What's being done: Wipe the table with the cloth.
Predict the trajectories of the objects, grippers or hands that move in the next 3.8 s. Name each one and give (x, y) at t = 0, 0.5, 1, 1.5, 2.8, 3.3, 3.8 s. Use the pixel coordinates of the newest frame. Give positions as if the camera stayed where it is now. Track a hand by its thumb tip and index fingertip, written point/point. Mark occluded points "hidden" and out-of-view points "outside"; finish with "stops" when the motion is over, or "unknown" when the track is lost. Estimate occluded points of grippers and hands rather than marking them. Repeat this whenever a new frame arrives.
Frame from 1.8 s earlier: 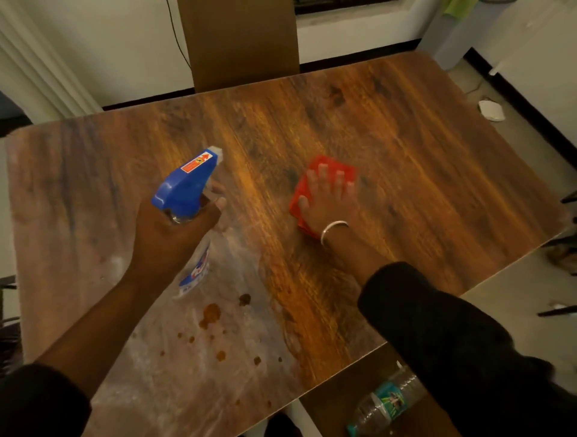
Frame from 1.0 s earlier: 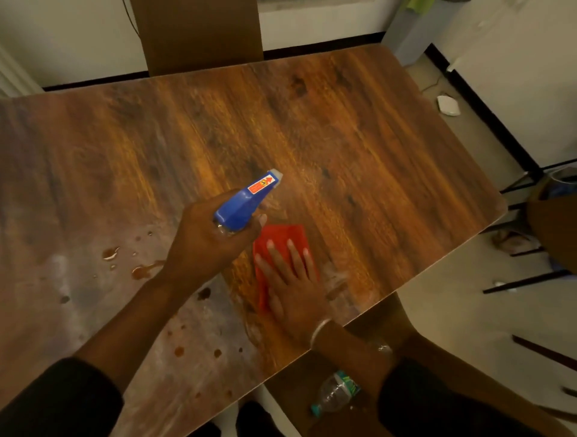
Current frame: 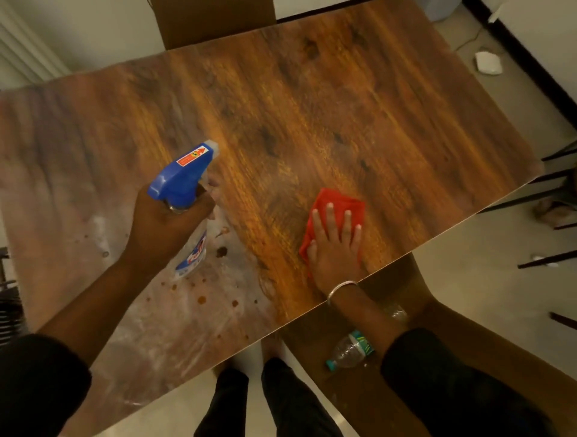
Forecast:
spray bottle with blue trigger head: (183, 205) (113, 244) (30, 283) outside outside outside outside
red cloth: (334, 227) (271, 221) (251, 240) (210, 254) (144, 242) (99, 287) (97, 231)
left hand: (212, 187)/(210, 185) (147, 221)/(144, 209) (70, 259)/(67, 255) (2, 278)/(9, 261) (19, 375)/(2, 376) outside outside
right hand: (314, 241)/(319, 210) (253, 231)/(256, 201) (238, 253)/(234, 222) (201, 269)/(192, 240) (133, 264)/(125, 234) (85, 315)/(72, 280) (77, 253)/(74, 218)

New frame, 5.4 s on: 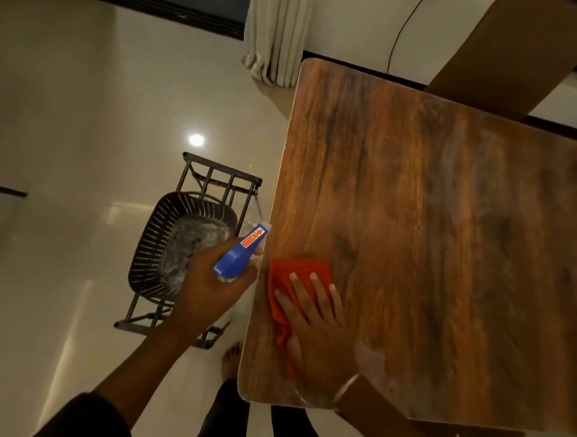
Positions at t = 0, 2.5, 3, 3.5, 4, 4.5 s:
spray bottle with blue trigger head: (227, 275) hidden hidden (331, 179) (431, 116) (323, 94)
red cloth: (300, 302) hidden hidden (349, 178) (470, 150) (451, 113)

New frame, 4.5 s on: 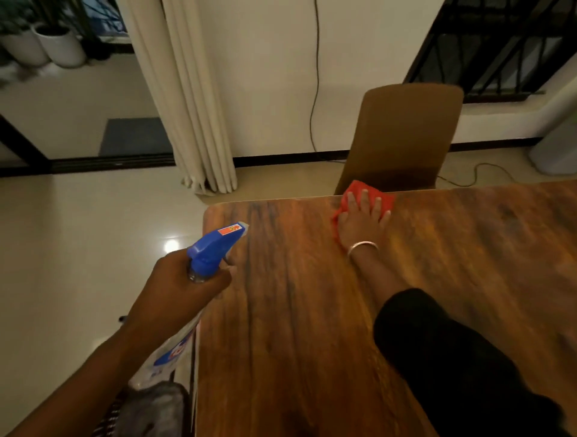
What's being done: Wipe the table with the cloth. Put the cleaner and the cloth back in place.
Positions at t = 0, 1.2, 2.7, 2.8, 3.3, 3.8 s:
spray bottle with blue trigger head: (191, 293) outside outside outside outside outside
red cloth: (362, 209) outside outside outside outside (108, 393)
left hand: (223, 272)/(216, 277) outside outside outside outside (79, 402)/(73, 383)
right hand: (342, 212)/(353, 192) outside outside outside outside/(148, 416) (129, 389)/(147, 351)

